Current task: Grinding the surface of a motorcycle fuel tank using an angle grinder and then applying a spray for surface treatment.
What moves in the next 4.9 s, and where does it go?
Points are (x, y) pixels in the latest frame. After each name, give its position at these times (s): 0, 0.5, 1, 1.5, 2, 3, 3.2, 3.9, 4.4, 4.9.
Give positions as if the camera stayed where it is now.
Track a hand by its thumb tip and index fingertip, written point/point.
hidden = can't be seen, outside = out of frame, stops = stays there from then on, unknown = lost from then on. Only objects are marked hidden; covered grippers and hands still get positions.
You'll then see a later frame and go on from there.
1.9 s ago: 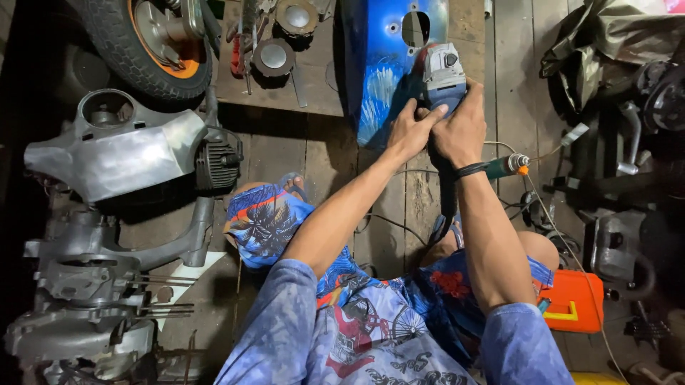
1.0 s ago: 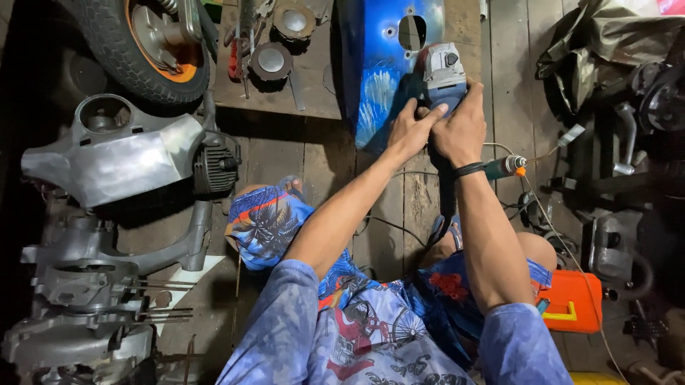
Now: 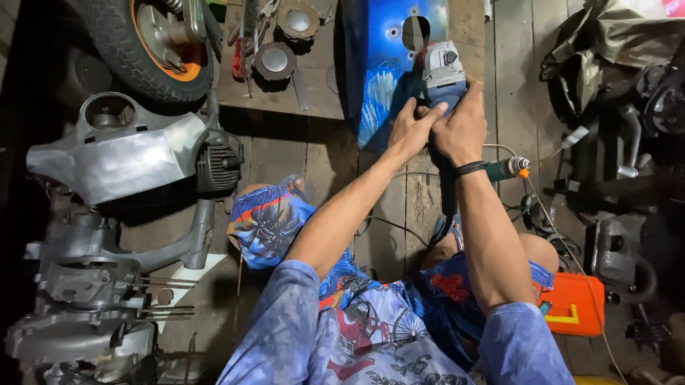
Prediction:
blue angle grinder: (445, 104) (446, 104) (446, 108) (453, 120) (451, 126) (437, 146) (434, 147) (432, 148) (431, 152) (429, 159)
left hand: (450, 105)/(416, 102) (452, 106)/(417, 101) (451, 109)/(416, 104) (456, 124)/(424, 115) (455, 131)/(425, 122) (440, 150)/(409, 140) (435, 153)/(405, 142) (434, 156)/(403, 144) (433, 161)/(403, 150) (433, 168)/(408, 158)
right hand: (422, 108)/(463, 78) (423, 109)/(464, 78) (424, 113)/(464, 83) (429, 124)/(472, 101) (429, 129)/(470, 107) (417, 153)/(454, 128) (416, 154)/(453, 129) (414, 158)/(451, 129) (412, 161)/(449, 134) (412, 168)/(447, 143)

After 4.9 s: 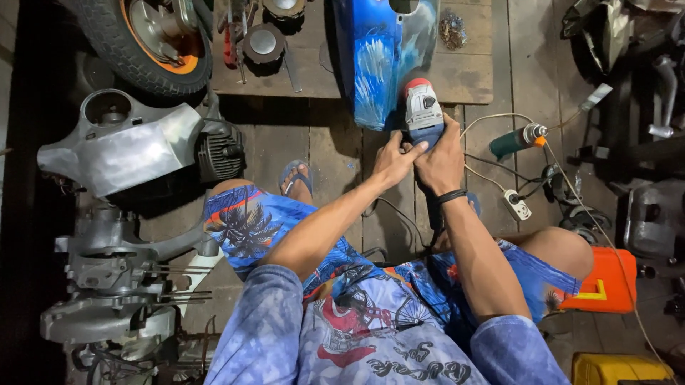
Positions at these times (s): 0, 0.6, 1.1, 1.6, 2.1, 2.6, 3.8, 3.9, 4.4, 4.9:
blue angle grinder: (426, 136) (423, 146) (421, 154) (421, 161) (426, 162) (428, 163) (419, 165) stops
left hand: (429, 144)/(407, 136) (427, 153)/(401, 147) (424, 160)/(404, 157) (424, 170)/(406, 170) (428, 172)/(408, 167) (428, 172)/(409, 169) (422, 173)/(404, 172) stops
right hand: (409, 147)/(444, 117) (406, 156)/(440, 126) (407, 164)/(438, 136) (409, 170)/(438, 144) (410, 171)/(443, 145) (412, 171)/(445, 145) (406, 172)/(436, 148) (406, 172)/(436, 148) (412, 170)/(438, 145) (404, 170)/(436, 144)

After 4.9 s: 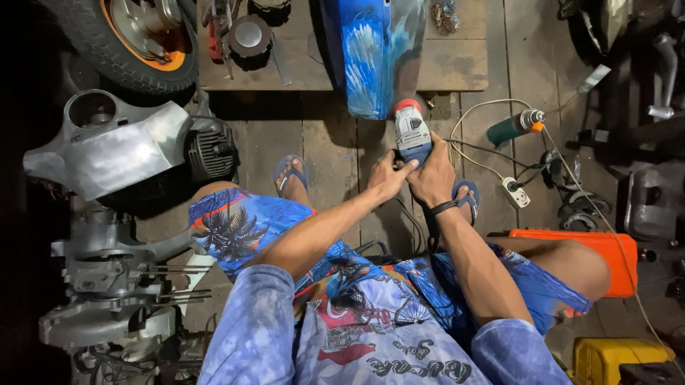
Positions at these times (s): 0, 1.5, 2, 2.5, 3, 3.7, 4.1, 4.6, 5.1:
blue angle grinder: (416, 153) (418, 146) (419, 124) (416, 102) (425, 83) (424, 80) (431, 86) (432, 94) (451, 88)
left hand: (419, 162)/(401, 162) (421, 155)/(402, 155) (422, 132)/(398, 127) (422, 110)/(393, 103) (431, 89)/(400, 82) (431, 88)/(399, 79) (438, 96)/(405, 86) (438, 102)/(406, 93) (453, 86)/(427, 84)
right hand: (401, 161)/(433, 134) (402, 155)/(435, 127) (403, 134)/(437, 102) (399, 112)/(434, 78) (408, 93)/(445, 56) (407, 93)/(444, 52) (414, 97)/(453, 60) (414, 104)/(452, 71) (432, 87)/(469, 60)

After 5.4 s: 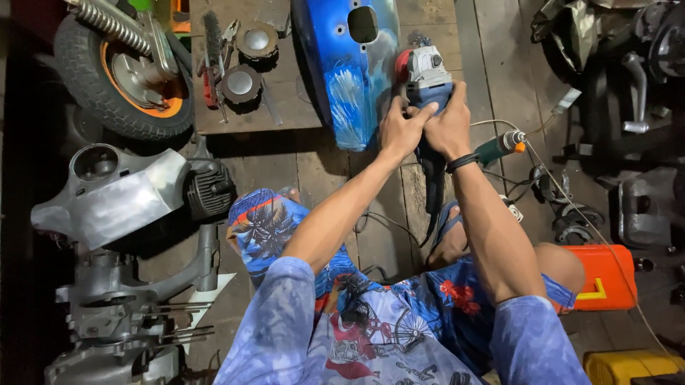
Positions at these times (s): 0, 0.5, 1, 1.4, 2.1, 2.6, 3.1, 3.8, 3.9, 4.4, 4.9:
blue angle grinder: (431, 109) (433, 106) (433, 102) (436, 117) (459, 133) (468, 129) (472, 125) (475, 116) (469, 112) (460, 94) (456, 73)
left hand: (436, 106)/(411, 107) (438, 101)/(413, 102) (439, 96)/(414, 98) (439, 114)/(415, 114) (452, 178)/(430, 164) (452, 186)/(425, 167) (447, 189)/(435, 188) (445, 189)/(433, 180) (441, 184)/(429, 174) (433, 171)/(420, 153) (335, 115)/(335, 109)
right hand: (412, 107)/(443, 84) (414, 103)/(445, 83) (415, 98)/(446, 77) (418, 114)/(448, 100) (449, 108)/(484, 107) (463, 104)/(491, 108) (470, 99)/(494, 105) (482, 109)/(476, 110) (464, 110)/(475, 111) (438, 118)/(454, 118) (446, 89)/(456, 95)

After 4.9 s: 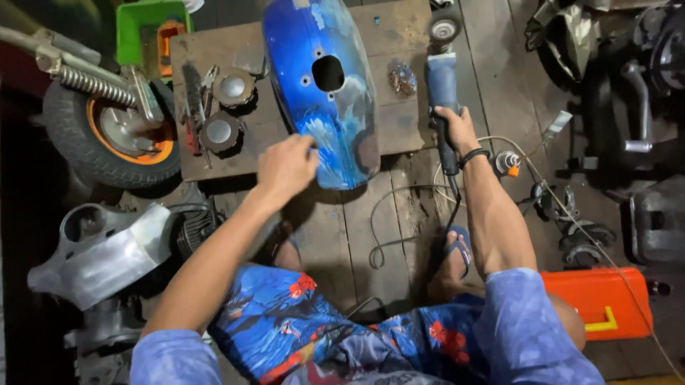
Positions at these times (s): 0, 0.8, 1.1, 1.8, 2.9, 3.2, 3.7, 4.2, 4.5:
blue angle grinder: (443, 91) (430, 83) (428, 84) (454, 131) stops
blue motorcycle fuel tank shell: (324, 88) (324, 88) (324, 88) (319, 96) (317, 113) (317, 115) (339, 114) stops
left hand: (312, 155)/(314, 148) (286, 124)/(284, 119) (289, 127)/(288, 123) (308, 89)/(266, 56) (297, 108)/(272, 61) (286, 105)/(266, 75) (320, 139)/(321, 126) (425, 175)/(422, 168) (416, 151)/(406, 147)
right hand: (434, 108)/(447, 112) (432, 108)/(450, 106) (433, 115)/(448, 108) (447, 127)/(467, 104) (464, 158)/(481, 139) (469, 159)/(484, 140) (476, 167)/(491, 147) (511, 155)/(515, 148) (513, 186)/(518, 186)

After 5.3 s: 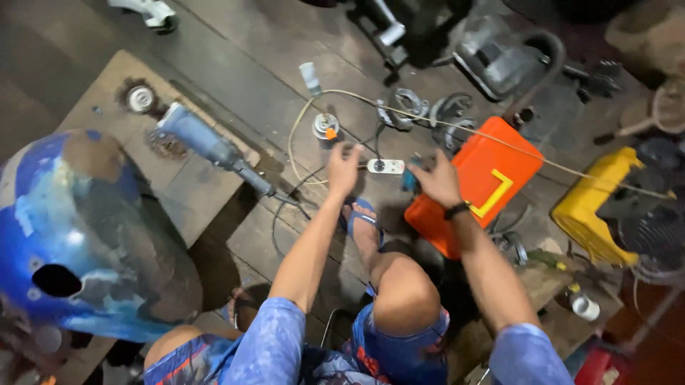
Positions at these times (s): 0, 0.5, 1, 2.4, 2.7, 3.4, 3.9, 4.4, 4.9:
blue motorcycle fuel tank shell: (86, 237) (86, 237) (86, 237) (86, 237) (86, 237) (215, 171) (213, 160) (203, 143) (189, 135)
teal gas canister with torch nozzle: (326, 130) (407, 137) (444, 135) (285, 249) (294, 254) (291, 257) (293, 254) (300, 244) (315, 225)
small teal lighter: (411, 176) (380, 160) (358, 175) hidden hidden hidden hidden hidden hidden
left hand: (363, 143)/(348, 143) (390, 167)/(378, 151) (378, 181)/(366, 161) (318, 248)/(283, 222) (317, 250)/(285, 211) (184, 170)/(135, 142) (159, 145)/(104, 135) (157, 135)/(115, 135) (254, 140)/(253, 139)
right hand: (410, 168)/(424, 162) (408, 142)/(422, 142) (459, 104)/(477, 107) (297, 225)/(317, 209) (289, 239)/(293, 204) (293, 234)/(299, 204) (301, 236)/(301, 198) (310, 229)/(313, 186) (308, 213)/(327, 166)

